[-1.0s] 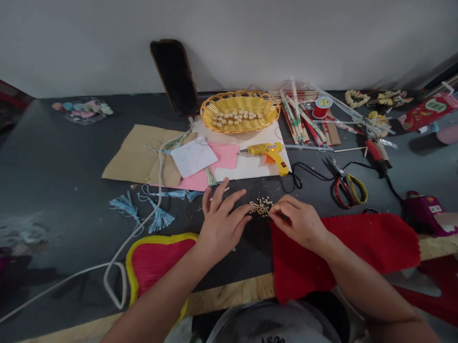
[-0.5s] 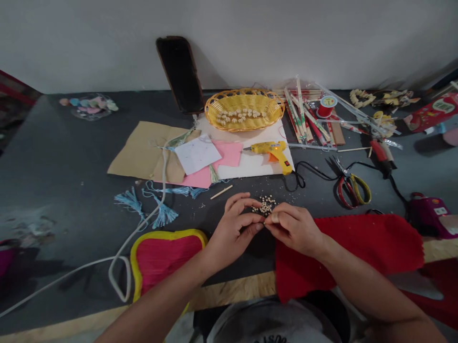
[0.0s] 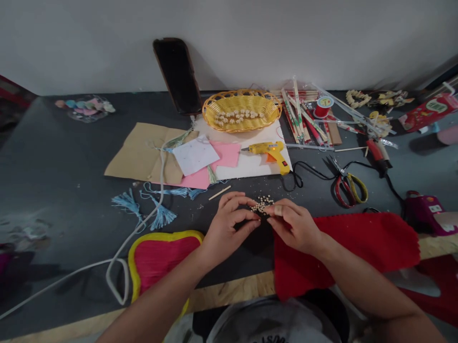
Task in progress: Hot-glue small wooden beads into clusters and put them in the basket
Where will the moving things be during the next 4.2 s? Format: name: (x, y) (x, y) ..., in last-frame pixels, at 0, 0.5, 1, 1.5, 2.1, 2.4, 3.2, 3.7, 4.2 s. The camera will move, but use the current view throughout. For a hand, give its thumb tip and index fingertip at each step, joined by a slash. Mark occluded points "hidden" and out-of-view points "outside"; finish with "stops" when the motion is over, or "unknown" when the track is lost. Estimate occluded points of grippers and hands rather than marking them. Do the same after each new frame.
yellow hot glue gun: (270, 151) (270, 151) (269, 151) (304, 178) (284, 200) stops
small wooden bead: (260, 217) (246, 204) (240, 198) stops
left hand: (257, 220)/(260, 221) (243, 203)/(245, 205) (238, 199)/(240, 201) (239, 201)/(241, 203) (234, 198)/(238, 201) (236, 201)/(239, 204) stops
right hand: (270, 219)/(263, 214) (294, 181)/(288, 176) (275, 163)/(280, 158) (297, 200)/(289, 188) (294, 211)/(278, 217) (290, 211)/(276, 218) (289, 214)/(278, 221) stops

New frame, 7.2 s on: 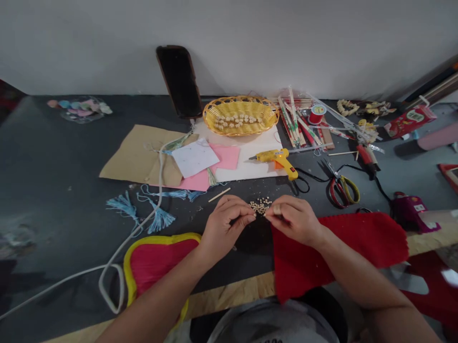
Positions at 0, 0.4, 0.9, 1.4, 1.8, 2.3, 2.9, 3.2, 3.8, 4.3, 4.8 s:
small wooden bead: (266, 214) (260, 220) stops
left hand: (254, 215)/(254, 218) (256, 219)/(257, 221) stops
right hand: (269, 215)/(269, 217) (263, 222)/(266, 225) (263, 222)/(266, 225) (263, 222)/(264, 224) stops

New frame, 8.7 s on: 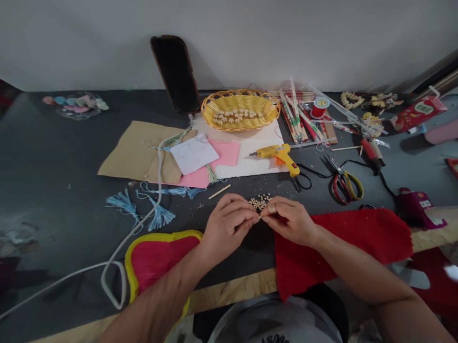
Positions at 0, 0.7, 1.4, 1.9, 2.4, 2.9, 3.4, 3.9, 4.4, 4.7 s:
left hand: (257, 217)/(260, 219) (258, 217)/(261, 215) (259, 220)/(261, 221) (260, 219)/(263, 220) (259, 221)/(263, 221) (259, 220)/(265, 222) (256, 222)/(269, 216) (256, 223)/(269, 215) (258, 222)/(262, 220) (259, 222)/(262, 222)

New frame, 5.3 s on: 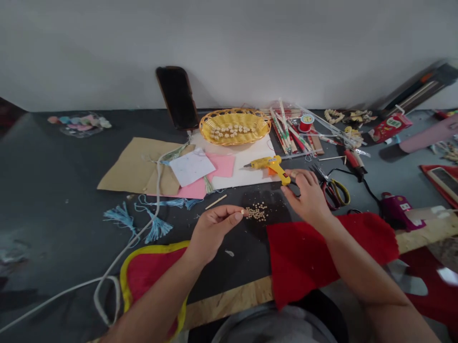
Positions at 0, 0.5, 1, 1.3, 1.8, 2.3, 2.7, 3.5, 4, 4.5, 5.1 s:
yellow hot glue gun: (270, 166) (271, 165) (292, 184) (280, 197) (272, 202) (273, 203) (273, 202) (273, 203) (273, 203) (274, 203) (274, 167)
small wooden bead: (243, 212) (234, 208) (231, 204) (231, 203) (232, 204) (233, 205) stops
small wooden bead: (243, 212) (235, 207) (232, 204) (231, 202) (233, 204) (234, 205) stops
left hand: (243, 214)/(245, 212) (236, 209)/(238, 210) (232, 205)/(234, 206) (230, 205)/(232, 205) (232, 206)/(234, 206) stops
right hand: (284, 188)/(283, 177) (279, 175)/(280, 171) (289, 201)/(279, 198) (286, 211)/(273, 213) (280, 217)/(271, 224) (278, 218)/(272, 224) (278, 218)/(272, 225) (277, 218)/(271, 224) (277, 218)/(271, 222) (278, 218)/(271, 221) (274, 175)/(278, 179)

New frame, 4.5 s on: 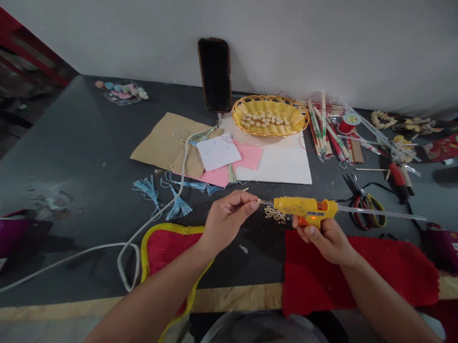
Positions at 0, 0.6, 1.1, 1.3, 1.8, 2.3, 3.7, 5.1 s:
yellow hot glue gun: (307, 210) (311, 169) (301, 164) stops
small wooden bead: (259, 201) (262, 203) (263, 204) (264, 205) (264, 206) (271, 216) (276, 224) (278, 229)
small wooden bead: (260, 201) (262, 203) (264, 204) (265, 205) (265, 206) (272, 216) (276, 224) (279, 229)
small wooden bead: hidden hidden hidden hidden hidden (281, 218) (278, 224) (280, 230)
left hand: (257, 203)/(258, 203) (260, 203)/(261, 203) (262, 206)/(263, 204) (262, 206)/(263, 205) (263, 208)/(264, 208) (272, 218)/(271, 220) (275, 227)/(274, 228) (276, 231)/(275, 233)
right hand: (306, 226)/(295, 227) (308, 177)/(309, 182) (317, 177)/(314, 173) (298, 202)/(297, 202) (288, 203)/(288, 205) (286, 219)/(286, 222) (280, 227)/(280, 230) (282, 232)/(278, 228)

